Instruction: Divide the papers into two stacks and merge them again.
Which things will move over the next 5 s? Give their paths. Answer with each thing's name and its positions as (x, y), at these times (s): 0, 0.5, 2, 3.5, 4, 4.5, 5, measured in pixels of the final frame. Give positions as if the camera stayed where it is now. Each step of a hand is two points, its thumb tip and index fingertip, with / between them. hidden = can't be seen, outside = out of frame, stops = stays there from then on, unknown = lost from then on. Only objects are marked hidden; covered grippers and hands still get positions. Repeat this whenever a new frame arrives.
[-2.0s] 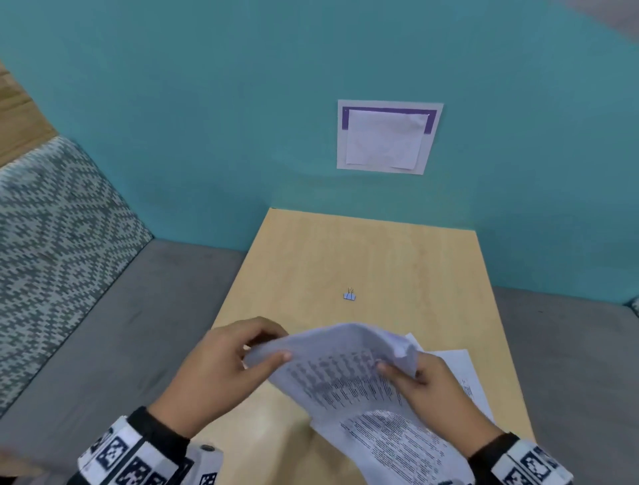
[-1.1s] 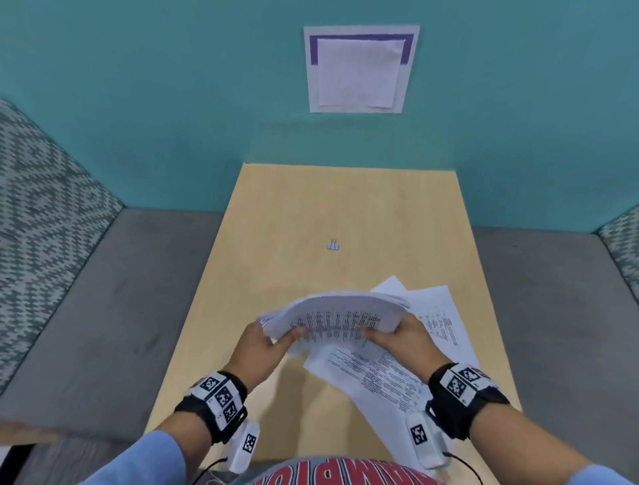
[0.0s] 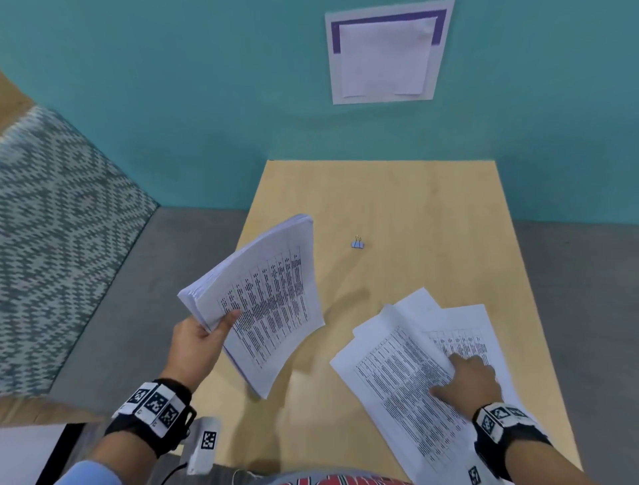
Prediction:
thick stack of printed papers: (260, 300) (266, 301) (322, 343) (382, 319) (381, 319) (382, 313) (379, 313)
loose fanned printed sheets: (424, 380) (445, 380) (414, 333) (382, 318) hidden hidden hidden
left hand: (238, 310)/(238, 309) (245, 311)/(246, 314) (326, 311)/(333, 303) (332, 299)/(336, 287) (335, 311)/(337, 306) (333, 307)/(330, 293) (327, 299)/(320, 288)
right hand: (429, 390)/(447, 367) (477, 388)/(509, 368) (451, 331)/(443, 305) (427, 316)/(426, 288) (430, 330)/(424, 309) (428, 318)/(425, 303) (425, 320)/(427, 303)

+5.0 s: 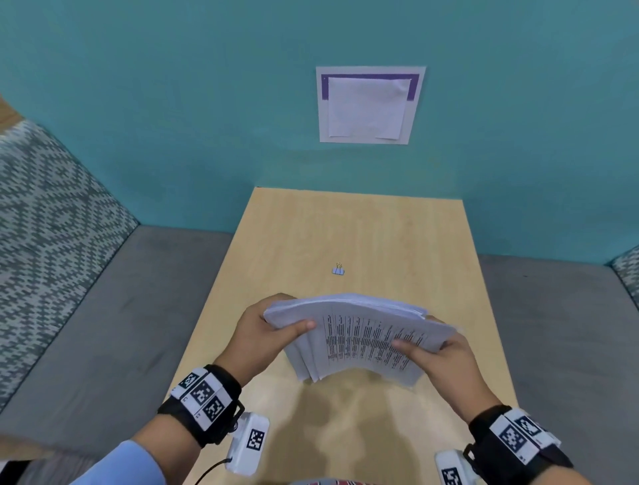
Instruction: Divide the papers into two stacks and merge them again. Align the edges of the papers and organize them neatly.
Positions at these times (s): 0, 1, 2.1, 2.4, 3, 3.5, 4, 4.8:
thick stack of printed papers: (357, 336) (373, 322) (371, 342) (372, 345) (372, 351) (382, 363) (362, 360) (355, 349)
left hand: (310, 322)/(304, 311) (303, 324)/(299, 302) (328, 347)/(312, 304) (367, 352)/(374, 314) (319, 338)/(299, 343) (321, 336)/(308, 340) (311, 334)/(311, 318) (337, 330)/(327, 337)
right hand: (399, 343)/(401, 327) (447, 356)/(446, 338) (422, 367)/(426, 354) (427, 362)/(433, 363) (428, 361)/(437, 365) (331, 353)/(340, 318) (366, 337)/(401, 349) (376, 335)/(380, 349)

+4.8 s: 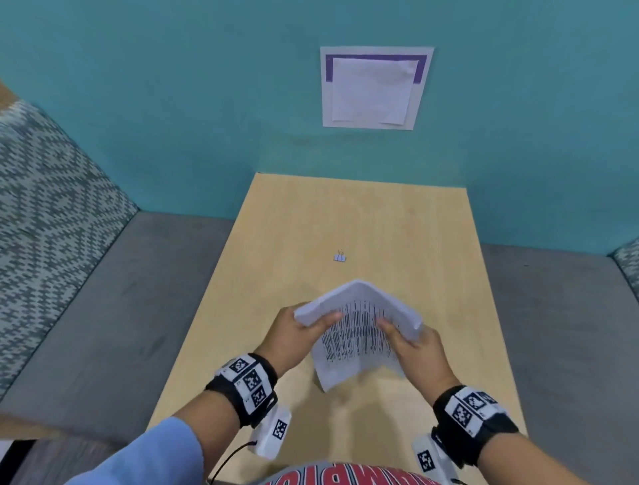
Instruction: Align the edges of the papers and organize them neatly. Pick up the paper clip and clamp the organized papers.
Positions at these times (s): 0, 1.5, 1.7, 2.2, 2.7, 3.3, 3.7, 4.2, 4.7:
thick stack of printed papers: (357, 333) (243, 302) (242, 297) (241, 301) (270, 315) (330, 373) (324, 391) (318, 385) (327, 379)
small light blue binder clip: (340, 258) (340, 258) (338, 257) (326, 265) (394, 284) (387, 311) (378, 316) (358, 306) (365, 309)
left hand: (341, 313)/(330, 321) (213, 258)/(214, 270) (211, 251)/(212, 269) (214, 255)/(214, 274) (251, 267)/(237, 289) (313, 310)/(292, 338) (308, 324)/(284, 352) (302, 316)/(283, 352) (316, 316)/(317, 324)
right hand: (379, 319)/(382, 333) (345, 251)/(352, 249) (343, 254)/(346, 259) (329, 265)/(330, 268) (398, 297)/(402, 283) (392, 335)/(407, 304) (387, 348)/(389, 313) (371, 324)/(378, 314) (369, 327)/(382, 318)

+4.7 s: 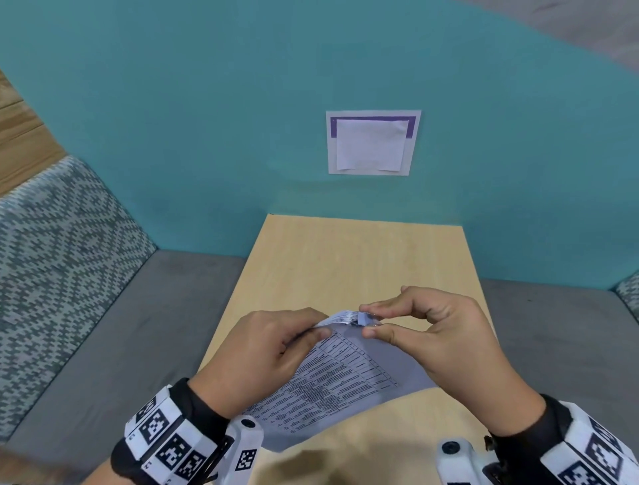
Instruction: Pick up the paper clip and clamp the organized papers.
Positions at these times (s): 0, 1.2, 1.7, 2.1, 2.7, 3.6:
thick stack of printed papers: (334, 382) (361, 376) (371, 377) (364, 371) (366, 324) (356, 327)
small light blue binder clip: (364, 319) (349, 335) (352, 321) (365, 297) (323, 236) (335, 277)
left hand: (325, 328)/(326, 336) (347, 307)/(346, 308) (363, 326)/(347, 337) (344, 358)/(346, 347) (328, 301)/(326, 294) (316, 349)/(318, 337)
right hand: (369, 336)/(379, 327) (366, 341)/(363, 342) (360, 324)/(357, 323) (367, 312)/(370, 307) (402, 342)/(393, 327) (389, 351)/(392, 351)

